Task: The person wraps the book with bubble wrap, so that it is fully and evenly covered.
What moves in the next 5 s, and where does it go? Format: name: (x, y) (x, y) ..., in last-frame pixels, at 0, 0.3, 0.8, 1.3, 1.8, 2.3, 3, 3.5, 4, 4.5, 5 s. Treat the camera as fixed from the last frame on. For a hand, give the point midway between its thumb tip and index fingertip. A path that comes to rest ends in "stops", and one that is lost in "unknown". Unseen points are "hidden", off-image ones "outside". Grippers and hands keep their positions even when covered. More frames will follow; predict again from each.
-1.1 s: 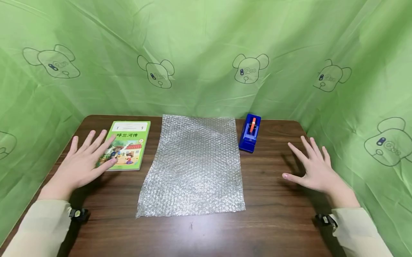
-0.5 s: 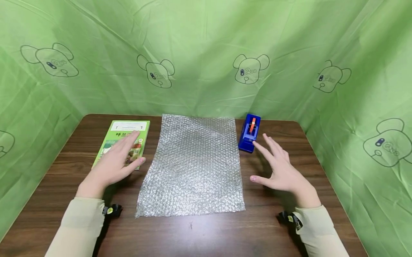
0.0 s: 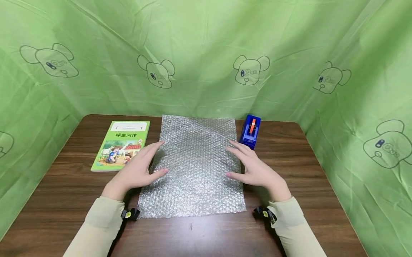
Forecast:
left hand: (162, 156) (167, 162) (169, 173) (168, 171) (164, 165) (153, 157) (164, 160) (171, 166) stops
right hand: (225, 162) (220, 163) (221, 170) (220, 170) (218, 172) (216, 170) (216, 169) (215, 170) (214, 166) (208, 164) (208, 167)

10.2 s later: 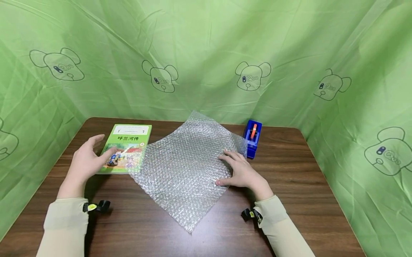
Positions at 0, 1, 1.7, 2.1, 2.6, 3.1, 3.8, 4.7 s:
green illustrated book: (125, 148) (125, 149) (126, 148) (127, 147) (121, 149) (121, 149) (121, 147) (106, 136)
left hand: (105, 141) (104, 149) (108, 152) (108, 149) (102, 147) (100, 145) (98, 142) (80, 135)

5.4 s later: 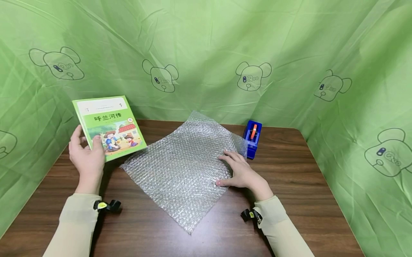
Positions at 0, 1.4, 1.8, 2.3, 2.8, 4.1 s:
green illustrated book: (110, 128) (187, 149) (192, 157) (193, 160) stops
left hand: (85, 131) (166, 145) (174, 152) (175, 155) (174, 159) (174, 161)

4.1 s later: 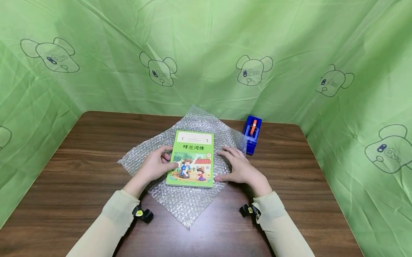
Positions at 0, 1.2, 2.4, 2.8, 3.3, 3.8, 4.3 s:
left hand: (173, 157) (173, 158) (176, 167) (177, 166) (176, 166) (171, 174) (171, 192)

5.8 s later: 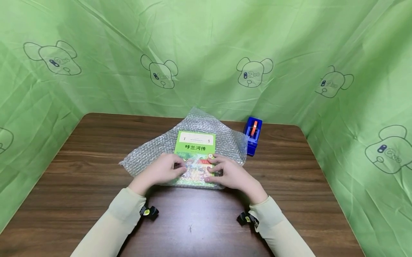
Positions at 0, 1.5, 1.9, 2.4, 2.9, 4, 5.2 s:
left hand: (184, 172) (186, 169) (186, 168) (187, 160) (178, 120) (190, 119) (192, 151)

